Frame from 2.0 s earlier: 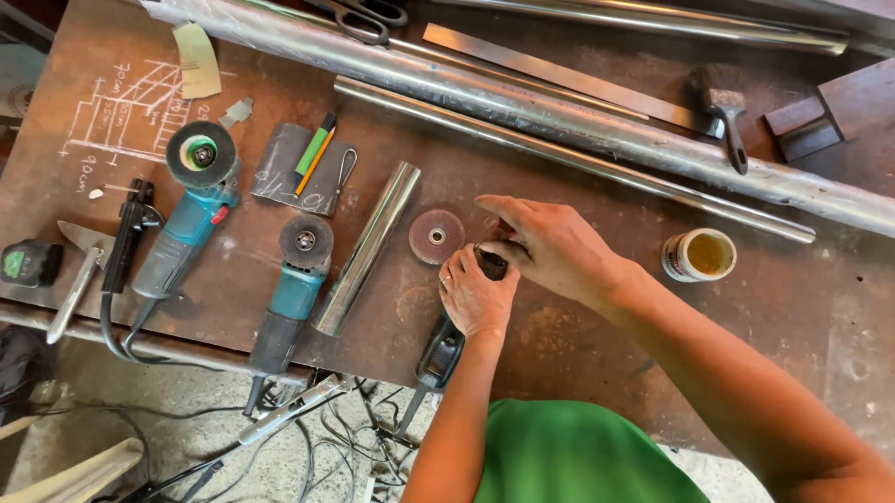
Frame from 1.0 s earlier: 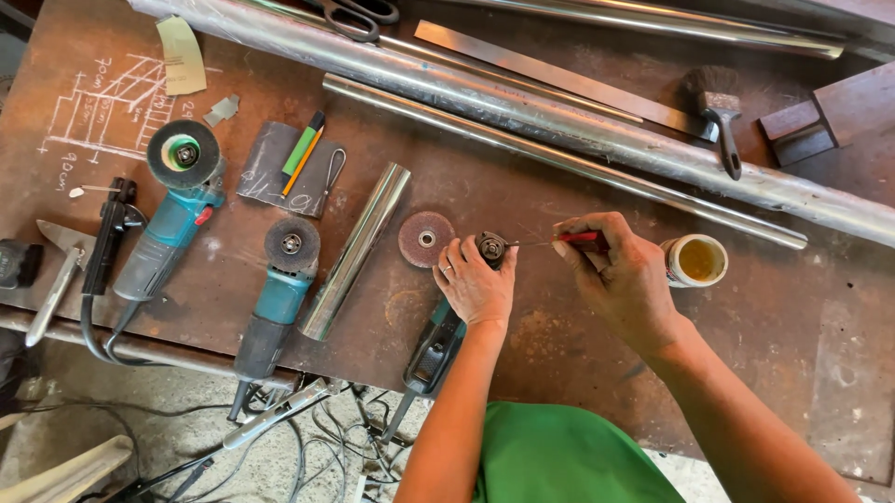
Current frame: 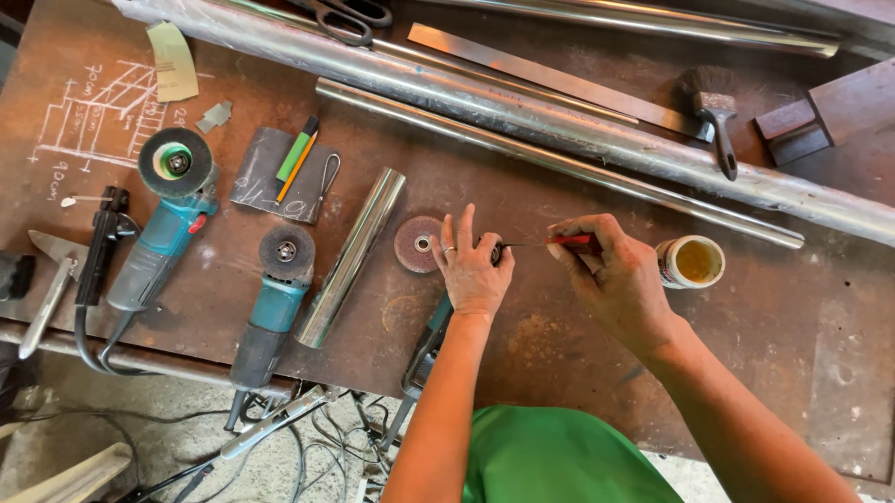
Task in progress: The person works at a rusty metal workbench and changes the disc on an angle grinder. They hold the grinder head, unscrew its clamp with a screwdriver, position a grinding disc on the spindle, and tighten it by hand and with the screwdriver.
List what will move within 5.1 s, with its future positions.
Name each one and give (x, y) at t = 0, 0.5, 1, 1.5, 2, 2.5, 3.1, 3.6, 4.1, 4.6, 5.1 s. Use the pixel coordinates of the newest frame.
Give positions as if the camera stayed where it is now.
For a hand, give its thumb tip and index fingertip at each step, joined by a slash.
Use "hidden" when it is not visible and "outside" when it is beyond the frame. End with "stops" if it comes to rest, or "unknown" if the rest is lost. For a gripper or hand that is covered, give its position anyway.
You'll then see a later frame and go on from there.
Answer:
red-handled screwdriver: (557, 242) (557, 239) (534, 240) (531, 224) (521, 242) (531, 235) (529, 240) (525, 231) (525, 236) (527, 228) (523, 240)
left hand: (504, 252)/(495, 244) (505, 254)/(496, 243) (504, 253)/(495, 246) (505, 271)/(460, 252) (499, 269)/(462, 248) stops
right hand: (550, 250)/(565, 235) (551, 243)/(568, 232) (519, 238)/(508, 196) (511, 227)/(513, 176) (513, 233)/(507, 194) (522, 237)/(519, 171) (504, 243)/(514, 206) (514, 238)/(502, 196) (524, 252)/(505, 194) (512, 231)/(506, 196) (519, 243)/(492, 189)

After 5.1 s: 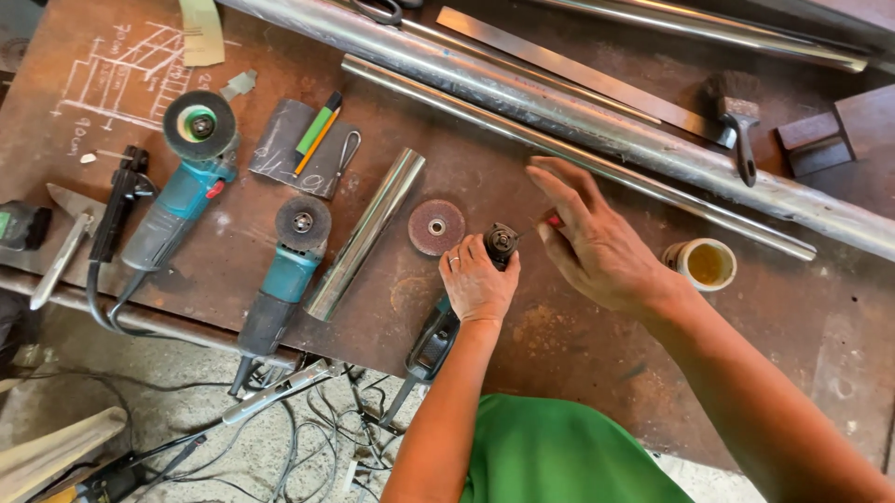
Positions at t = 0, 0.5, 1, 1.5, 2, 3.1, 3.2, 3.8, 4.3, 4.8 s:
red-handled screwdriver: (552, 221) (565, 223) (560, 223) (550, 224) (524, 232) (518, 233) (515, 234) (527, 227) (537, 221) (535, 227)
left hand: (514, 256)/(480, 235) (513, 257)/(478, 235) (513, 256)/(480, 236) (513, 256)/(479, 236) (513, 255)/(479, 234) (513, 254)/(478, 234) (513, 255)/(478, 233) (509, 287)/(462, 239) (506, 286)/(465, 273) (506, 284)/(463, 270)
right hand: (547, 225)/(526, 167) (540, 219)/(542, 180) (554, 233)/(544, 159) (544, 230)/(562, 219) (556, 226)/(575, 246) (553, 215)/(552, 220) (550, 214)/(542, 213) (544, 220)/(549, 232) (571, 222)/(570, 222) (568, 229)/(580, 241)

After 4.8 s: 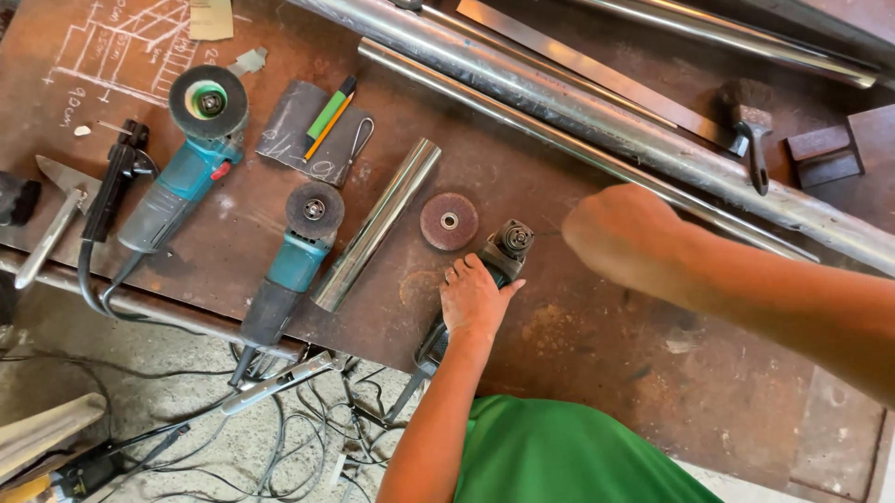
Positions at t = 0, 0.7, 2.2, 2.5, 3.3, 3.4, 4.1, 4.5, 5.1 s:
dark teal angle grinder without disc: (464, 300) (478, 303) (468, 304) (469, 302) (489, 287) (494, 286) (502, 293) (504, 289) (506, 296)
red-handled screwdriver: (561, 232) (576, 237) (570, 238) (572, 240) (601, 291) (599, 296) (591, 318) (593, 322) (594, 343)
left hand: (519, 285)/(475, 268) (368, 354)/(374, 388) (532, 293)/(491, 237) (525, 289)/(491, 240) (525, 299)/(495, 246) (517, 301)/(489, 247) (513, 303)/(499, 260) (513, 307)/(499, 261) (547, 305)/(494, 263)
right hand: (595, 236)/(607, 249) (608, 233)/(617, 236) (603, 241)/(607, 248) (613, 251)/(616, 261) (638, 329)/(613, 289) (635, 335)/(610, 294) (607, 341)/(595, 318) (608, 342)/(596, 326) (607, 366)/(597, 342)

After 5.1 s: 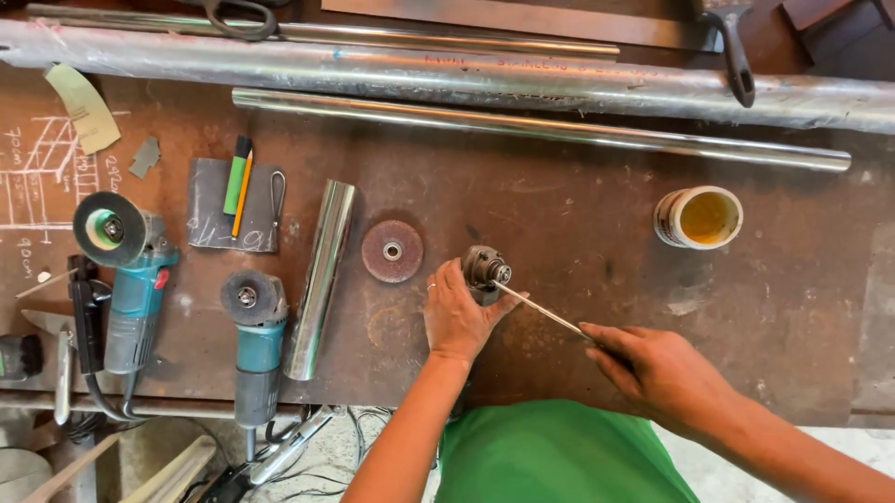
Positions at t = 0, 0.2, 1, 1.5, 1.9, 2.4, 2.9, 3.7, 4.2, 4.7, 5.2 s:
red-handled screwdriver: (582, 334) (569, 339) (568, 334) (573, 321) (572, 297) (538, 218) (529, 215) (514, 233) (533, 221) (570, 336) (565, 341)
left hand: (525, 296)/(459, 261) (526, 292)/(461, 262) (526, 291)/(463, 269) (524, 293)/(465, 266) (526, 292)/(466, 265) (516, 284)/(466, 265) (507, 281)/(466, 268) (520, 292)/(463, 267) (515, 290)/(460, 266) (521, 293)/(463, 267) (522, 291)/(463, 269)
right hand: (599, 360)/(585, 330) (580, 362)/(568, 333) (588, 361)/(573, 328) (600, 338)/(580, 323) (603, 310)/(583, 300) (559, 214)/(569, 206) (540, 209)/(533, 203) (541, 228)/(528, 203) (555, 217)/(564, 207) (583, 361)/(572, 338) (572, 358)/(565, 341)

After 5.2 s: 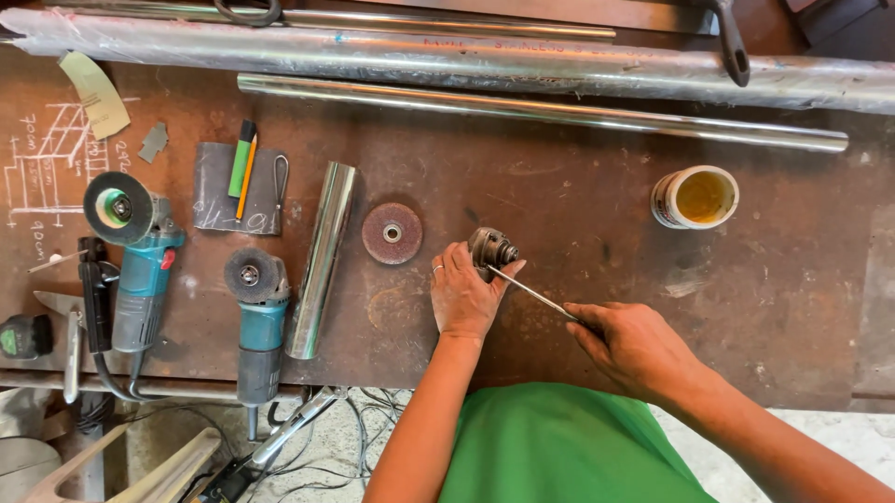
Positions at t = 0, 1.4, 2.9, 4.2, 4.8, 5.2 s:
red-handled screwdriver: (568, 314) (579, 305) (579, 301) (579, 308) (576, 304) (581, 300)
right hand: (574, 331)/(568, 315) (588, 315)/(602, 320) (594, 320)/(583, 305) (591, 326)/(576, 307) (590, 322)/(575, 301) (586, 314)/(577, 302)

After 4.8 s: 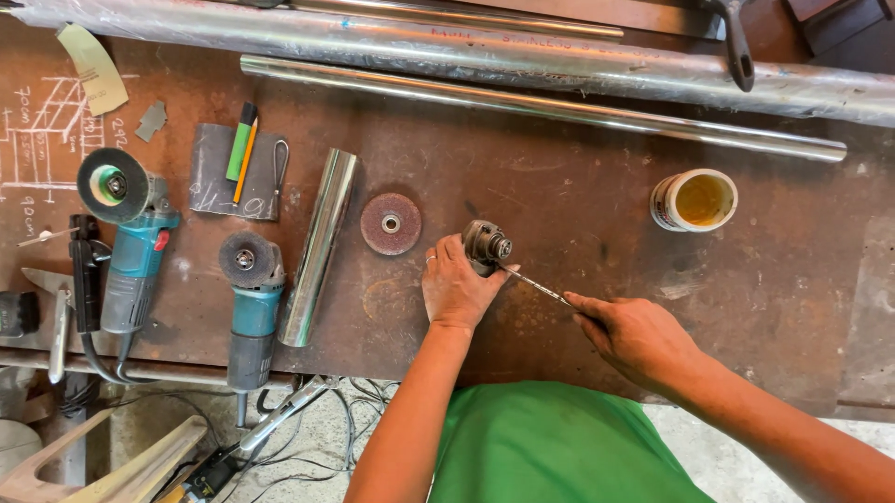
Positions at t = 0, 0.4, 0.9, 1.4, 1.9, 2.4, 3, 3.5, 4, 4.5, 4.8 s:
dark teal angle grinder without disc: (471, 282) (471, 281) (472, 279) (446, 292) (437, 291) stops
red-handled screwdriver: (571, 305) (575, 300) (590, 303) (614, 303) (625, 311) (611, 319) (600, 323) (575, 303) (550, 265) (509, 249) (473, 237)
small dark screw: hidden hidden hidden (509, 243) (513, 240) (517, 237) (504, 242) (489, 244) (481, 241) (479, 241) (462, 239)
left hand: (513, 278)/(463, 240) (508, 275)/(463, 239) (513, 268)/(462, 236) (491, 263)/(427, 221) (507, 240)/(504, 233) (505, 238)/(518, 237) (495, 246)/(502, 240) (486, 251)/(495, 241) (481, 250)/(489, 237) (478, 247)/(488, 234) (468, 248)/(471, 244)
right hand: (584, 322)/(570, 302) (580, 314)/(571, 303) (598, 327)/(616, 314) (619, 325)/(633, 317) (628, 337)/(635, 323) (615, 345)/(620, 328) (603, 347)/(613, 325) (596, 329)/(594, 310) (576, 286)/(572, 266) (532, 264)/(532, 248) (489, 247)/(491, 233)

